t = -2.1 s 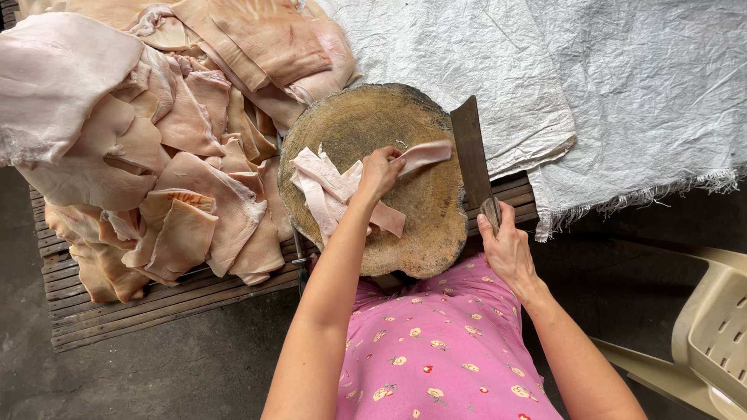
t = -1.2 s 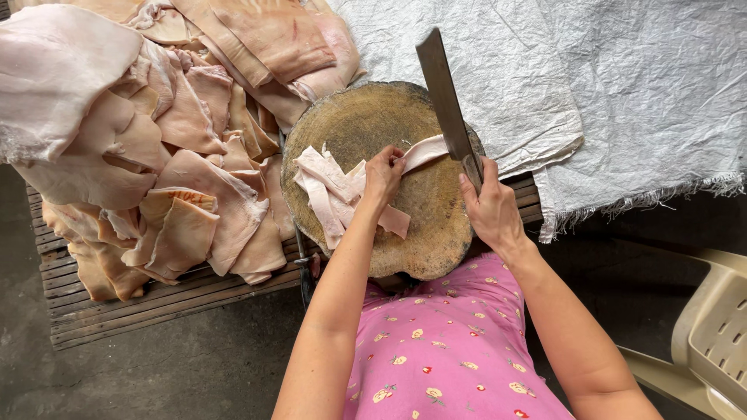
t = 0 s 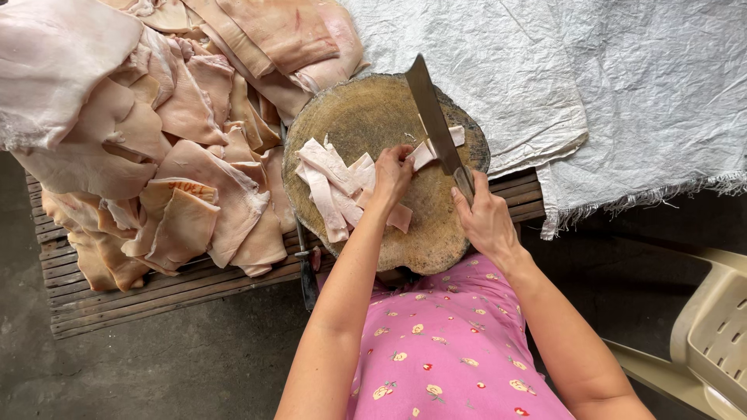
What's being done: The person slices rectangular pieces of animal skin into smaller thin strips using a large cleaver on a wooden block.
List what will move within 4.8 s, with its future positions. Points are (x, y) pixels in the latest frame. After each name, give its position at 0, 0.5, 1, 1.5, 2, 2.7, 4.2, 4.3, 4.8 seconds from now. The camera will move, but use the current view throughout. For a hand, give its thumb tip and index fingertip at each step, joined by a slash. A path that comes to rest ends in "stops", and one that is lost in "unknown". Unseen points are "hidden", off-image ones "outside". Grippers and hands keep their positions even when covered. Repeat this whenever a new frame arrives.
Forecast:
large metal cleaver: (437, 126) (425, 135) (438, 196) (478, 111) (458, 76) (454, 82) (444, 151) (465, 132) (468, 135)
pale pink skin strip: (423, 153) (410, 163) (408, 163) hidden hidden hidden hidden hidden hidden
pale pink skin strip: (389, 212) (389, 212) (380, 212) (441, 146) (431, 132) (423, 139) hidden hidden hidden
pale pink skin strip: (362, 171) (362, 171) (362, 171) (362, 171) (362, 171) (362, 171) (387, 196) (394, 207) (420, 204)
left hand: (411, 156)/(408, 149) (402, 160)/(400, 151) (369, 221)/(373, 196) (430, 156)/(425, 149) (403, 144)/(397, 142) (408, 144)/(403, 141) (375, 183)/(359, 169) (381, 184)/(366, 175) (416, 193)/(412, 190)
right hand: (456, 190)/(467, 177) (449, 192)/(460, 181) (482, 232)/(489, 211) (489, 173)/(501, 164) (477, 167)/(492, 154) (467, 164)/(481, 154) (476, 195)/(488, 179) (487, 176)/(500, 165) (481, 193)/(497, 179)

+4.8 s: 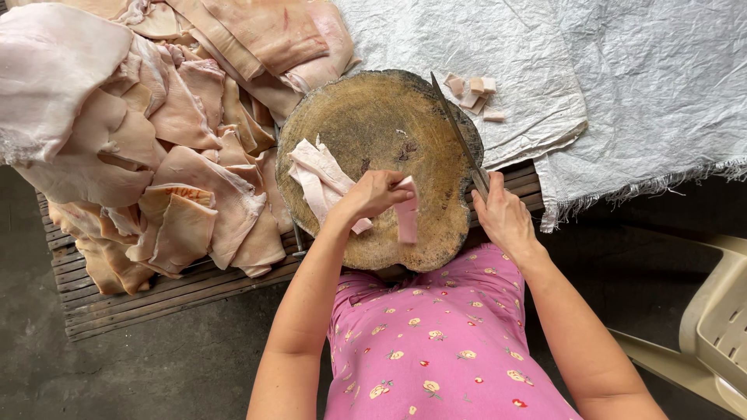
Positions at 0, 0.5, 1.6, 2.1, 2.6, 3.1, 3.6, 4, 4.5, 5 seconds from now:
large metal cleaver: (460, 134) (466, 118) (440, 117) (433, 124) (418, 135) (439, 116) (426, 106) (431, 102) (444, 125) (463, 122)
pale pink skin strip: (406, 209) (417, 143) (410, 145) (413, 143) (414, 147) (413, 149) (422, 146) (412, 147) hidden hidden
pale pink skin strip: (321, 166) (321, 166) (321, 166) (321, 166) (321, 166) (321, 166) (321, 166) (321, 166) (317, 171) (396, 135)
left hand: (409, 194)/(405, 191) (391, 149)/(385, 142) (395, 146)/(390, 142) (400, 145)/(395, 138) (400, 141)/(395, 138) (393, 152)/(409, 132) (412, 159)/(399, 134) (396, 150)/(388, 131) (310, 159)/(296, 150) (385, 139)/(381, 118)
right hand: (475, 193)/(491, 178) (480, 181)/(493, 170) (464, 173)/(479, 163) (453, 182)/(468, 172) (443, 189)/(457, 178) (458, 183)/(471, 177) (445, 185)/(461, 174) (458, 177)/(472, 170) (471, 177)/(486, 170) (475, 191)/(490, 179)

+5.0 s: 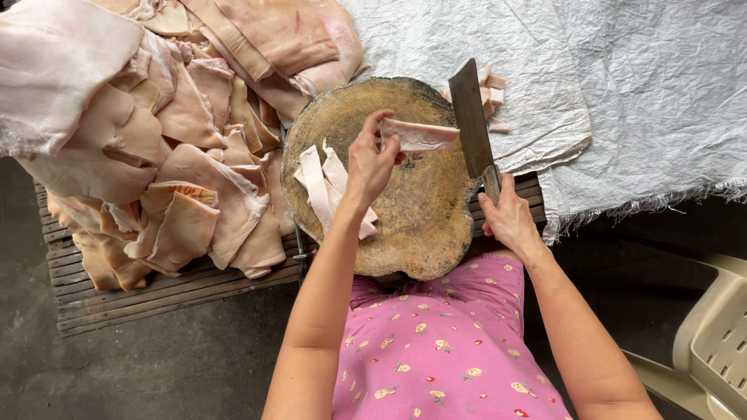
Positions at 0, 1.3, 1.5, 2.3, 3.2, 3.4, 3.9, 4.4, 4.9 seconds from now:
large metal cleaver: (473, 126) (444, 121) (465, 79) (425, 127) (423, 115) (422, 122) (422, 159) (474, 113) (467, 116)
pale pink skin strip: (337, 176) (337, 176) (337, 176) (337, 176) (337, 176) (337, 176) (352, 184) (388, 152) (417, 136)
left hand: (396, 139)/(392, 118) (398, 149)/(392, 147) (402, 145)/(398, 143) (409, 141)/(408, 138) (412, 152)/(403, 131) (412, 148)/(407, 138) (340, 157)/(326, 145) (391, 154)/(384, 146) (387, 150)/(383, 145)
right hand: (482, 195)/(497, 184) (461, 182)/(476, 174) (480, 171)/(491, 163) (449, 181)/(464, 172) (449, 184)/(465, 176) (450, 179)/(466, 177) (458, 205)/(470, 191) (487, 180)/(500, 178) (483, 180)/(496, 173)

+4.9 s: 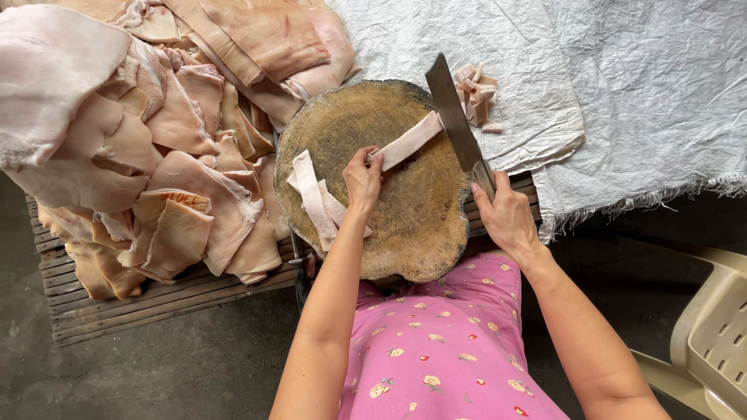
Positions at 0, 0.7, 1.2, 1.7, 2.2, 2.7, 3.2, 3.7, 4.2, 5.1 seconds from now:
large metal cleaver: (456, 120) (446, 86) (437, 108) (434, 117) (425, 134) (416, 129) (418, 140) (472, 115) (467, 125) (433, 84)
pale pink skin strip: (312, 197) (312, 197) (312, 197) (312, 197) (312, 197) (312, 197) (312, 197) (313, 190) (393, 145) (403, 147)
left hand: (379, 156)/(375, 150) (386, 154)/(380, 148) (390, 154)/(385, 148) (394, 150)/(390, 144) (402, 149)/(397, 145) (405, 149)/(401, 149) (376, 152)/(358, 129) (326, 209)/(295, 190) (392, 176)/(383, 131) (373, 163)/(369, 156)
right hand: (474, 183)/(487, 176) (470, 167)/(483, 159) (462, 174)/(474, 168) (457, 182)/(469, 181) (450, 186)/(463, 184) (441, 185)/(457, 179) (457, 200)/(470, 181) (492, 173)/(507, 168) (478, 187)/(493, 183) (453, 169)/(467, 161)

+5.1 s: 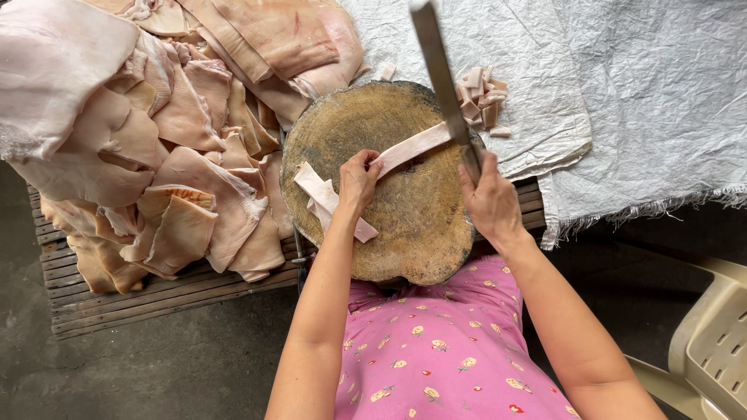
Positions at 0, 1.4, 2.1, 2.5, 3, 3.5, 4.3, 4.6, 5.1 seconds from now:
large metal cleaver: (444, 84) (434, 122) (446, 122) (426, 130) (429, 157) (486, 110) (478, 125) (472, 88) (461, 105)
pale pink skin strip: (412, 147) (414, 150) (419, 150) (426, 145) (427, 145) hidden hidden hidden hidden
pale pink skin strip: (329, 199) (329, 199) (329, 199) (329, 199) (329, 199) (341, 197) (437, 155) (421, 155) (416, 157)
left hand: (379, 162)/(375, 155) (399, 154)/(396, 149) (412, 150)/(409, 145) (413, 146)/(411, 142) (340, 167)/(326, 153) (356, 206)/(344, 194) (400, 160)/(393, 159) (392, 163)/(382, 161) (386, 168)/(379, 159)
right hand: (460, 170)/(475, 163) (457, 187)/(472, 178) (467, 181)/(479, 177) (451, 184)/(466, 177) (467, 213)/(479, 196) (499, 179)/(514, 175) (488, 188)/(503, 184) (489, 181)/(503, 170) (484, 177)/(496, 169)

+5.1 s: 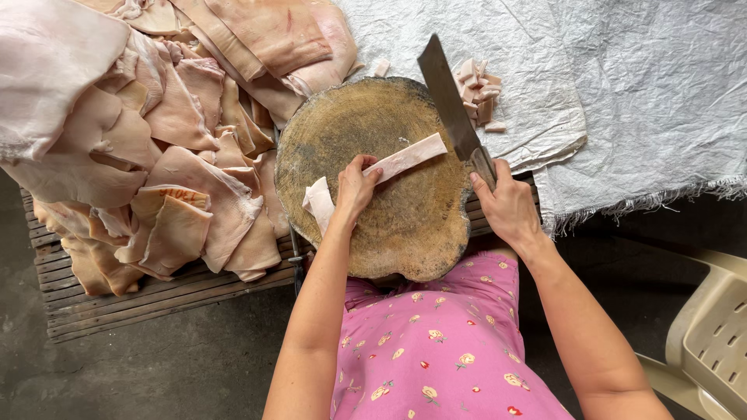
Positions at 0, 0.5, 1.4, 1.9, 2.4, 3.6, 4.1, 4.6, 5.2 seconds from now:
large metal cleaver: (452, 105) (449, 119) (435, 95) (449, 72) (441, 78) (420, 133) (454, 150) (469, 126) (455, 113)
pale pink skin strip: (321, 208) (321, 208) (321, 208) (321, 208) (321, 208) (321, 208) (321, 213) (366, 141) (430, 151)
left hand: (380, 169)/(373, 160) (389, 169)/(382, 164) (397, 161)/(391, 158) (403, 158)/(398, 155) (404, 157)/(402, 150) (377, 157)/(372, 149) (330, 226)/(302, 208) (361, 175)/(353, 146) (403, 158)/(393, 148)
right hand: (477, 176)/(489, 168) (472, 180)/(486, 177) (456, 179)/(470, 175) (462, 178)/(474, 171) (461, 180)/(474, 170) (455, 197)/(468, 181) (487, 195)/(502, 188) (478, 190)/(496, 189) (476, 186)/(489, 179)

